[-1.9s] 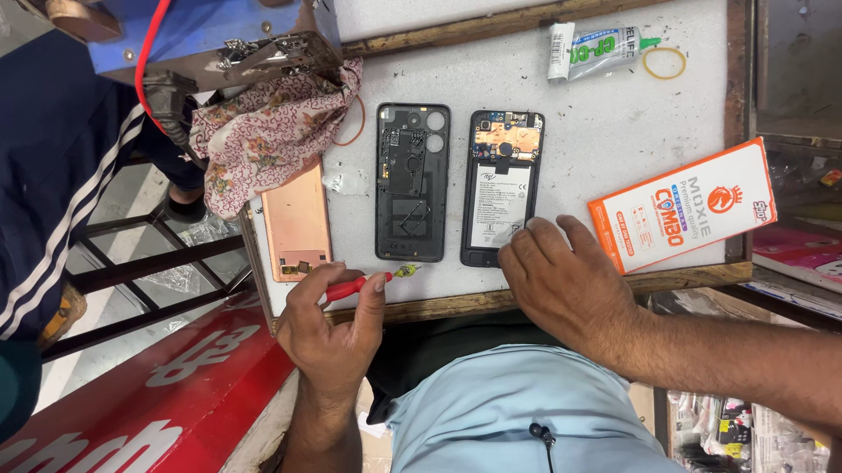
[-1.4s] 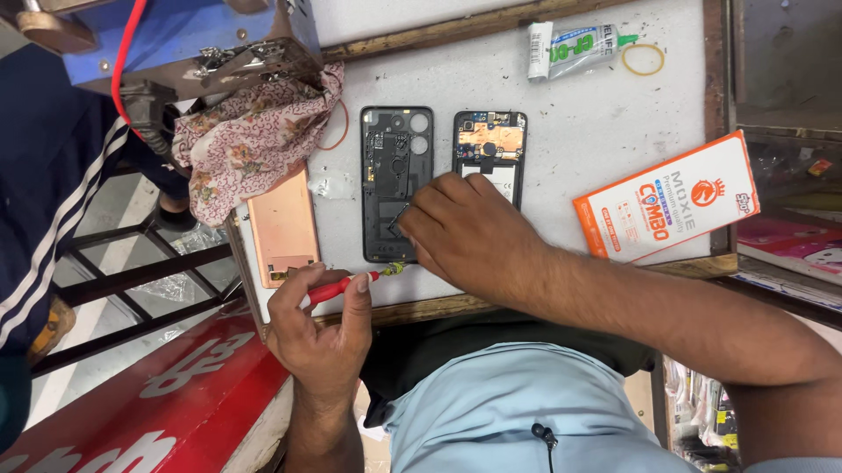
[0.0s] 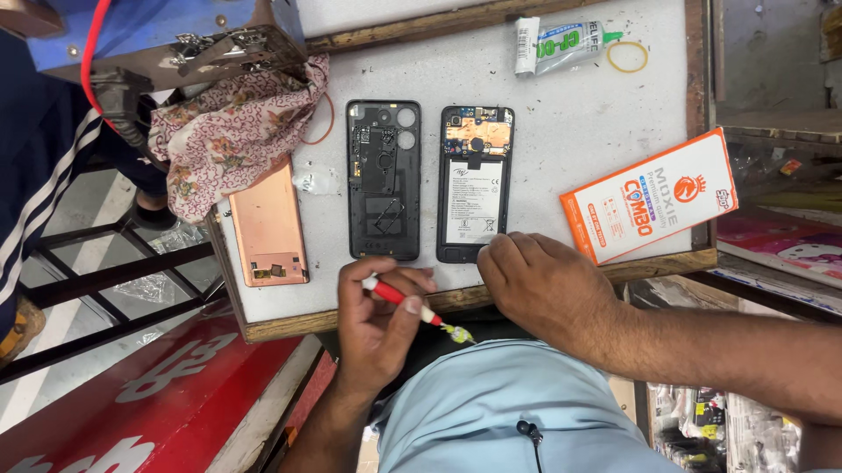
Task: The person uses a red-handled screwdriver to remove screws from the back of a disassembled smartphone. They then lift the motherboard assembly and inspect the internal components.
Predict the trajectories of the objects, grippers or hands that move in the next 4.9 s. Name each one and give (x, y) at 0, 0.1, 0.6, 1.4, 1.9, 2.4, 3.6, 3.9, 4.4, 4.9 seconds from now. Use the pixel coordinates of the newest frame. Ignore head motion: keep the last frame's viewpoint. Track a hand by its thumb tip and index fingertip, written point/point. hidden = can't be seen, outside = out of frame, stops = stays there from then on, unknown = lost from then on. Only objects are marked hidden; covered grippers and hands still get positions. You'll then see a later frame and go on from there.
red-handled screwdriver: (409, 304) (397, 306) (411, 318) (465, 302) (468, 258) (511, 249) (555, 248) (548, 266) (552, 270) (470, 265)
left hand: (417, 299)/(393, 261) (402, 299)/(377, 265) (423, 316)/(404, 280) (476, 305)/(463, 264) (480, 266)/(470, 235) (520, 251)/(515, 226) (544, 279)/(562, 263) (548, 280)/(579, 267) (540, 290)/(584, 278) (532, 279)/(565, 260)
right hand: (510, 279)/(501, 253) (510, 279)/(504, 259) (490, 271)/(474, 247) (507, 273)/(517, 231) (514, 260)/(519, 212) (523, 260)/(525, 213) (535, 257)/(523, 214) (538, 260)/(518, 220) (534, 265)/(521, 220) (542, 254)/(518, 224)

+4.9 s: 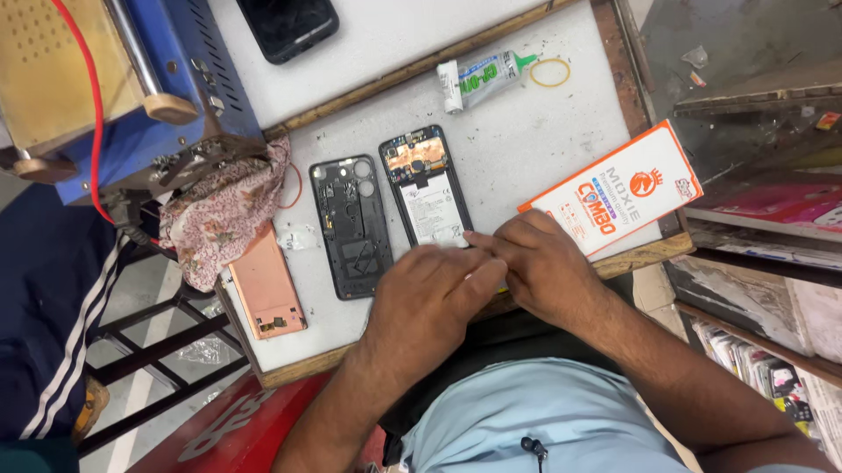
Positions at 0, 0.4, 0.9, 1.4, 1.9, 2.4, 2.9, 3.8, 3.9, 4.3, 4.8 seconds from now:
red-handled screwdriver: (421, 281) (372, 286) (285, 326) (288, 298) (321, 269) stops
small black speaker cover: (457, 260) (457, 260) (457, 260) (457, 260) (457, 260) (451, 268) (417, 267) (348, 267) (366, 256) stops
left hand: (480, 285)/(494, 264) (391, 279)/(343, 270) (295, 318)/(245, 319) (305, 301)/(258, 265) (352, 301)/(341, 287) (349, 306)/(343, 298) (361, 302)/(357, 295) (350, 277)/(333, 262) (382, 288)/(372, 274) (442, 276)/(434, 259) (446, 274)/(434, 260)
right hand: (506, 260)/(476, 237) (485, 270)/(479, 257) (460, 269)/(456, 254) (431, 249)/(410, 232) (466, 271)/(448, 254) (466, 272)/(452, 251) (480, 263)/(453, 245) (518, 272)/(507, 260) (541, 305)/(531, 298) (620, 432)/(626, 437) (489, 282)/(467, 256)

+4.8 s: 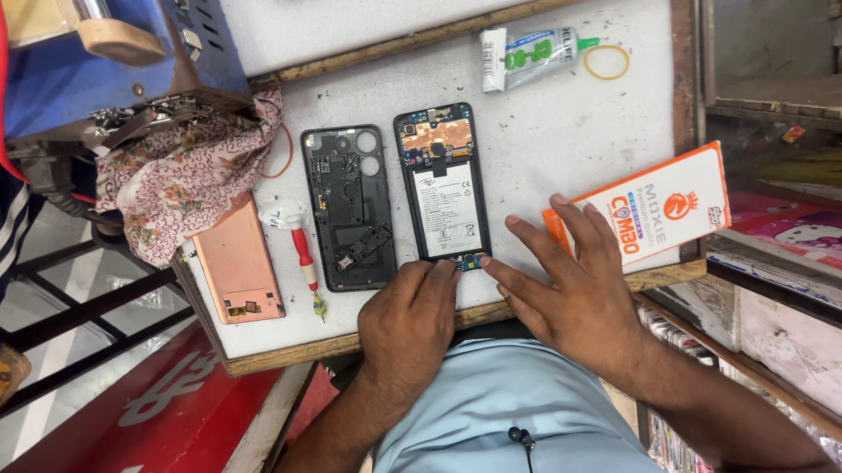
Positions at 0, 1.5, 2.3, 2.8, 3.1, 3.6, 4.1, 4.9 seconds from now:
left hand: (458, 279)/(447, 263) (449, 302)/(454, 268) (450, 302)/(454, 265) (460, 300)/(478, 248) (478, 262)/(471, 245) (479, 248)/(465, 236) (461, 272)/(481, 246) (454, 280)/(474, 246)
right hand: (505, 293)/(486, 262) (500, 266)/(483, 247) (489, 309)/(478, 277) (482, 310)/(480, 275) (482, 308)/(479, 271) (478, 313)/(482, 268) (477, 315)/(483, 267) (489, 316)/(488, 280)

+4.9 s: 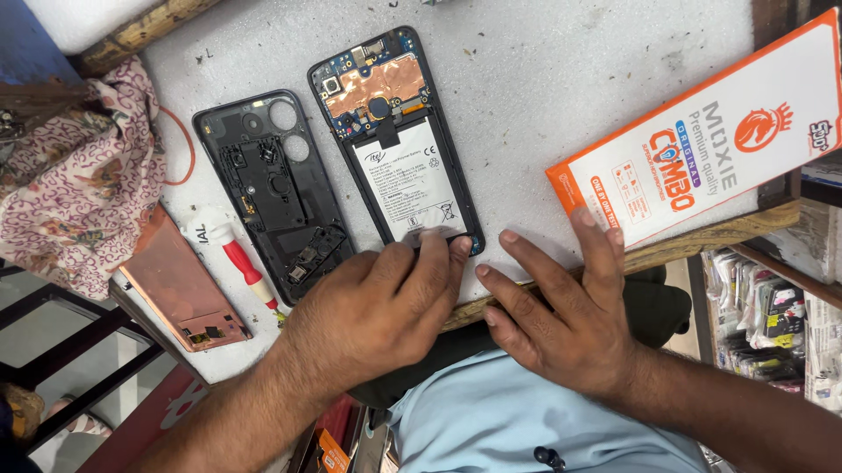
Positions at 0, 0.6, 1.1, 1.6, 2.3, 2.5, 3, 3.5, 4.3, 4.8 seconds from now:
small black speaker cover: (316, 252) (316, 252) (316, 252) (316, 252) (319, 239) (302, 237) (310, 239) (387, 264) (452, 258) (452, 253)
left hand: (433, 283)/(454, 238) (455, 314)/(456, 266) (420, 323)/(421, 288) (438, 323)/(431, 277) (299, 278)/(281, 261) (281, 270)/(264, 260) (298, 271)/(274, 256) (360, 302)/(350, 277) (432, 294)/(418, 262) (414, 303)/(419, 264)
right hand: (489, 311)/(486, 267) (498, 308)/(494, 270) (482, 316)/(478, 261) (469, 327)/(456, 269) (453, 336)/(457, 268) (453, 338)/(455, 271) (453, 335)/(453, 269) (453, 336)/(454, 269) (503, 310)/(505, 253) (496, 315)/(490, 262)

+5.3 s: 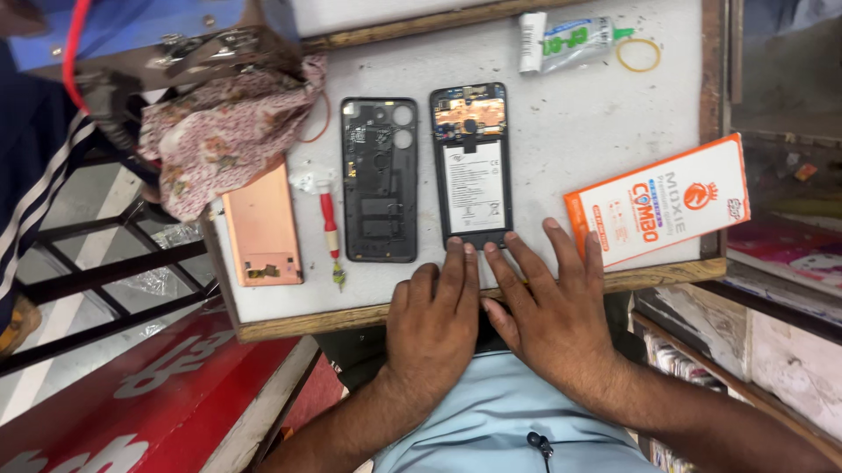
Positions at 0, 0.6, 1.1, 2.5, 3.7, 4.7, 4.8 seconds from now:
red-handled screwdriver: (330, 226) (330, 226) (335, 226) (376, 234) (396, 224) (482, 251) (464, 246)
left hand: (467, 292)/(466, 250) (461, 296)/(457, 271) (347, 246)/(314, 202) (402, 246)/(316, 213) (419, 240)/(338, 205) (466, 275)/(484, 275) (463, 268)/(469, 259)
right hand: (489, 305)/(492, 252) (473, 304)/(470, 250) (450, 308)/(458, 247) (454, 324)/(466, 256) stops

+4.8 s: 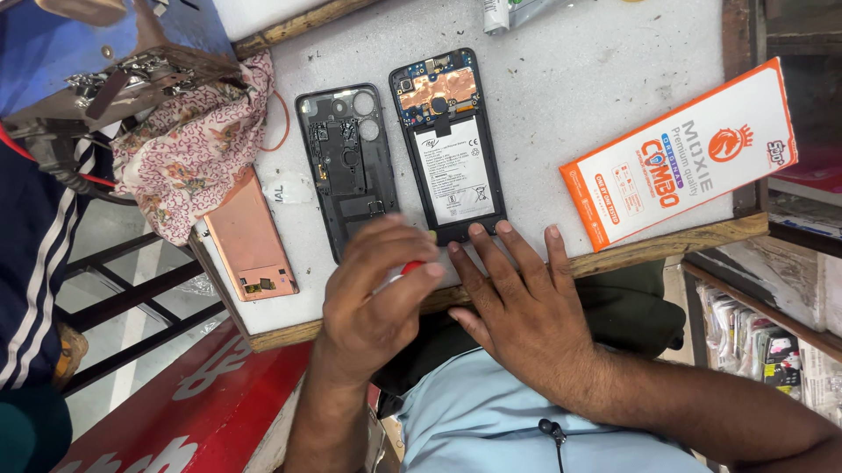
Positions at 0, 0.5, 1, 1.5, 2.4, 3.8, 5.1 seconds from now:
red-handled screwdriver: (413, 265) (425, 269) (424, 261) (424, 255) (335, 279) (406, 302) (438, 289)
left hand: (442, 271)/(438, 266) (437, 276)/(454, 262) (435, 277)/(442, 264) (438, 278)/(443, 267) (370, 266)/(327, 254) (440, 304)/(359, 276) (469, 300)/(466, 300)
right hand: (458, 320)/(458, 251) (454, 320)/(456, 254) (452, 319)/(457, 255) (451, 320)/(456, 256) (453, 320)/(443, 262) (478, 300)/(483, 289) (539, 268)/(528, 261)

